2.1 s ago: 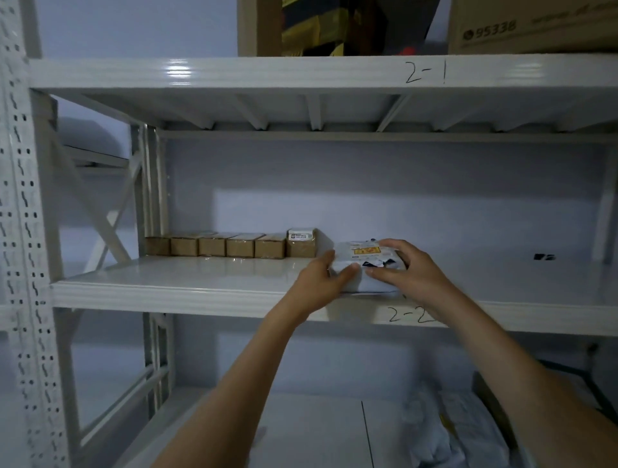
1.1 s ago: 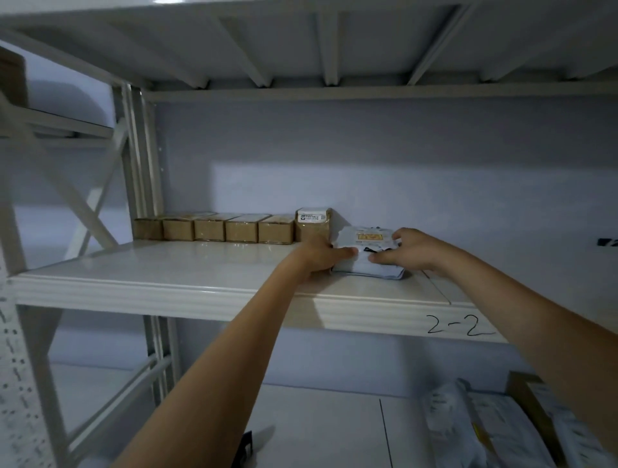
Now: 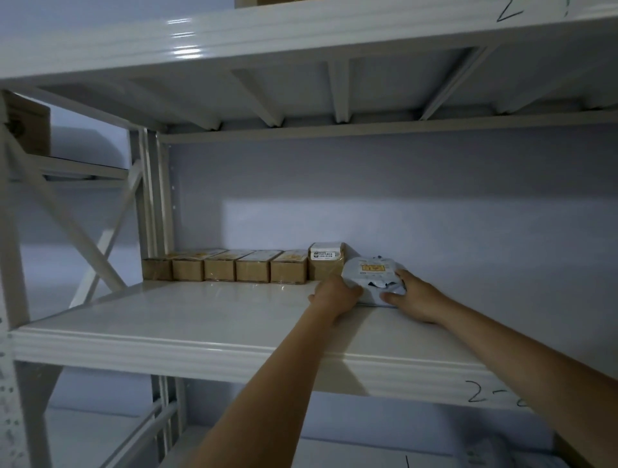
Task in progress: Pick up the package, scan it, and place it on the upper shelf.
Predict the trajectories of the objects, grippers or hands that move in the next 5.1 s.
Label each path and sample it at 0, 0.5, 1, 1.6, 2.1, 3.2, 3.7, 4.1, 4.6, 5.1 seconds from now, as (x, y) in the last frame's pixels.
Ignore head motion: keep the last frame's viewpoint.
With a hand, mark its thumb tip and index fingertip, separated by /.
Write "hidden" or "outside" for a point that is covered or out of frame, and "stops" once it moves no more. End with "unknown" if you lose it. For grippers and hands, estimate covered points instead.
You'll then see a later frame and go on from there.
long gray mailer with white label and orange side sticker: (488, 454) (488, 454) (488, 454) (488, 454) (488, 454) (488, 454) outside outside outside outside
left hand: (362, 286)/(349, 280) (351, 293)/(343, 287) (343, 294)/(341, 286) (345, 293)/(339, 287) (488, 353)/(503, 332) outside outside outside outside outside
right hand: (380, 297)/(388, 273) (386, 292)/(400, 280) (383, 288)/(401, 281) (390, 297)/(413, 280) (513, 346)/(511, 318) outside outside outside outside outside

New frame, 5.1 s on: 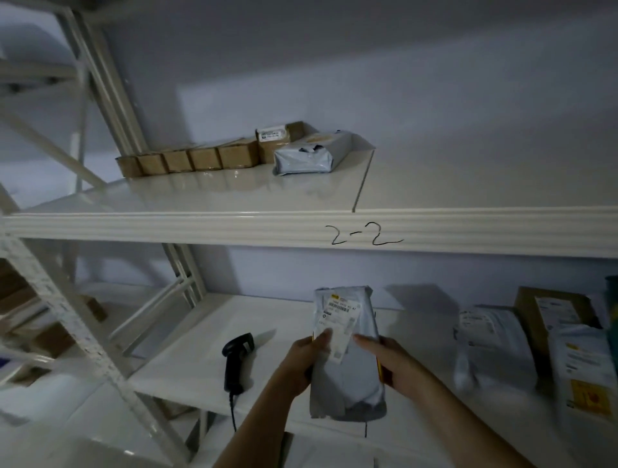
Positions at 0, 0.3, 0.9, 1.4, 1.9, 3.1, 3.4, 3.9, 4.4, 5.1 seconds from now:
long gray mailer with white label and orange side sticker: (347, 353) (299, 364) (272, 344) (298, 339) (297, 343) (267, 363) (269, 361) (270, 359) (287, 361) (296, 357)
black handheld barcode scanner: (235, 359) (235, 359) (235, 359) (238, 361) (242, 358) (204, 338) (207, 335) (210, 333) (216, 357) (239, 357)
left hand: (332, 332)/(337, 342) (275, 349)/(282, 353) (245, 330)/(253, 338) (229, 353)/(224, 363) (245, 359)/(240, 362) (197, 351)/(196, 347) (205, 348)/(195, 347) (208, 344)/(203, 337) (214, 360)/(212, 365) (233, 365)/(230, 369)
right hand: (351, 339)/(348, 341) (285, 351)/(293, 350) (256, 329)/(264, 333) (286, 317)/(299, 327) (289, 333)/(295, 336) (242, 359)/(255, 356) (243, 357)/(258, 355) (244, 352)/(260, 351) (276, 344)/(284, 351) (290, 337)/(290, 339)

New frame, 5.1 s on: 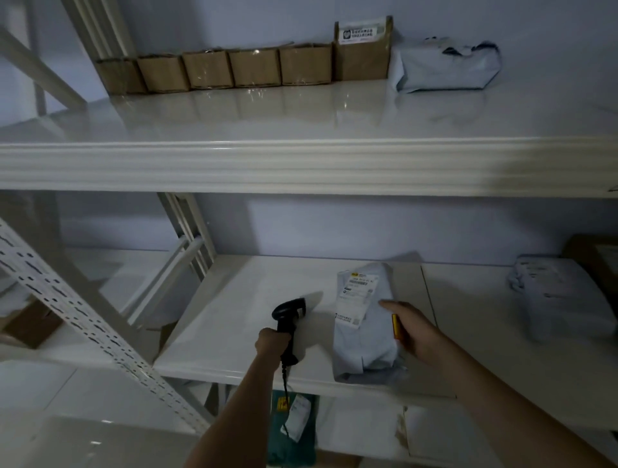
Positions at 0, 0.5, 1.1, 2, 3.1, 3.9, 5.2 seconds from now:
long gray mailer with white label and orange side sticker: (366, 323) (376, 310) (412, 347) hidden (576, 53) (502, 59) (509, 63)
left hand: (289, 337)/(283, 341) (356, 301)/(352, 291) (367, 319)/(366, 303) unknown
right hand: (376, 305)/(369, 306) (393, 291)/(382, 294) (434, 438)/(444, 339) unknown

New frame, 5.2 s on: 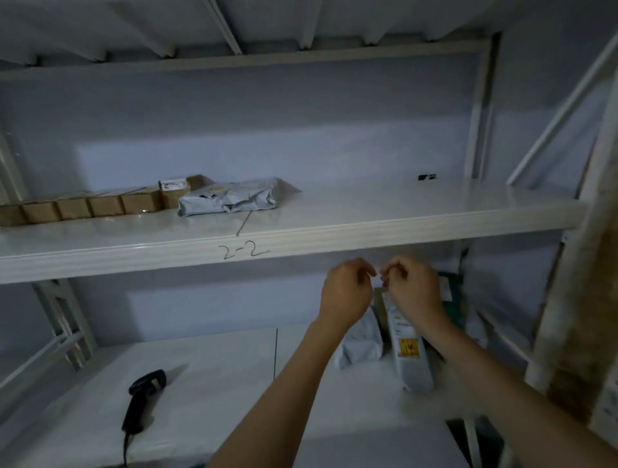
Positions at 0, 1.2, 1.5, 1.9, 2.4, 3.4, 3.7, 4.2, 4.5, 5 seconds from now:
plump gray mailer with white label: (361, 340) (356, 348) (347, 356) (335, 351) (287, 354) (226, 374) (224, 376) (243, 374) (238, 378) (243, 365)
black handheld barcode scanner: (141, 398) (141, 398) (141, 398) (141, 398) (141, 398) (147, 400) (145, 407) (139, 400) (128, 381) (145, 366)
left hand: (356, 277)/(373, 276) (349, 334)/(344, 339) (349, 324)/(338, 337) (345, 327)/(334, 329) (280, 346)/(266, 331) (141, 364)/(133, 373) (149, 393)/(140, 405) (137, 392)/(142, 391) (125, 378)/(131, 376) (143, 365)/(142, 367)
right hand: (396, 271)/(381, 276) (377, 330)/(374, 336) (362, 321)/(366, 332) (351, 310)/(354, 324) (287, 334)/(289, 332) (195, 347)/(209, 341) (194, 343)/(208, 342) (195, 360)/(216, 365) (183, 372)/(202, 371) (184, 371)/(218, 354)

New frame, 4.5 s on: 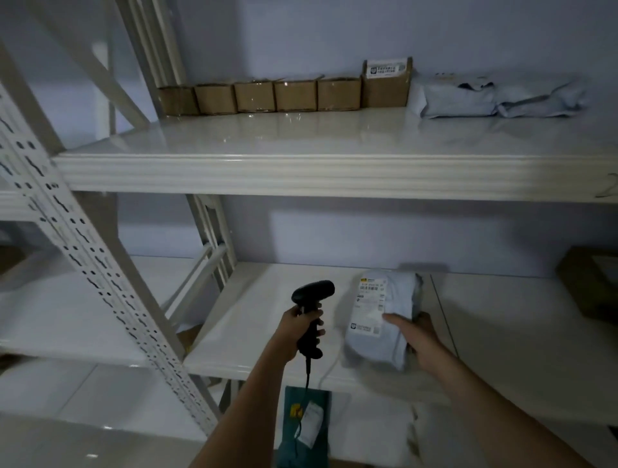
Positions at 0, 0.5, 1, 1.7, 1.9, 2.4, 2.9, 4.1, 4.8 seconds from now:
plump gray mailer with white label: (383, 318) (399, 313) (410, 320) (414, 322) (413, 323) (414, 320) (413, 322) (421, 323) (425, 321)
black handheld barcode scanner: (309, 313) (340, 307) (351, 309) (355, 315) (351, 312) (355, 310) (352, 309) (338, 321) (358, 332)
left hand: (321, 314)/(322, 312) (352, 308)/(348, 310) (363, 310)/(358, 316) (366, 316)/(362, 320) (362, 312)/(358, 318) (362, 313)/(360, 317) (356, 314)/(355, 315) (342, 324)/(340, 328) (347, 344)/(347, 338)
right hand: (381, 319)/(390, 318) (393, 321)/(424, 306) (402, 325)/(434, 309) (407, 324)/(436, 309) (405, 324)/(435, 309) (409, 321)/(436, 309) (408, 323)/(437, 312) (418, 321)/(437, 321) (436, 310)/(438, 316)

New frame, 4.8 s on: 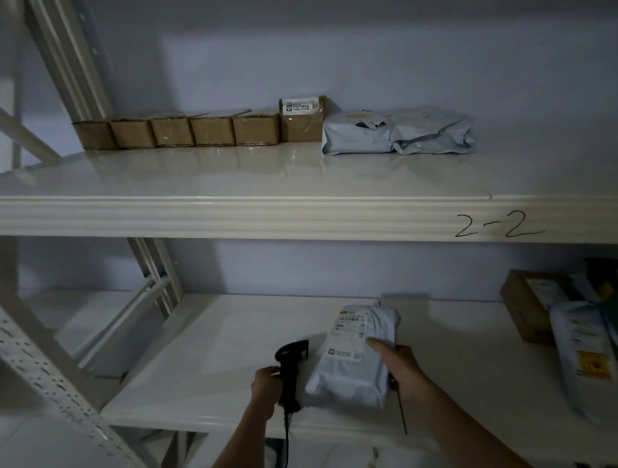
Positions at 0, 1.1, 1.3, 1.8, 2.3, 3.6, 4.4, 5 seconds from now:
plump gray mailer with white label: (354, 356) (394, 440) outside hidden outside (520, 112) (502, 106) (592, 87)
black handheld barcode scanner: (289, 370) (285, 382) (285, 382) (285, 382) (285, 382) hidden hidden hidden
left hand: (280, 383)/(282, 376) (345, 408)/(348, 386) (373, 414)/(383, 389) unknown
right hand: (363, 344)/(370, 350) (419, 407)/(439, 374) (482, 436)/(506, 393) unknown

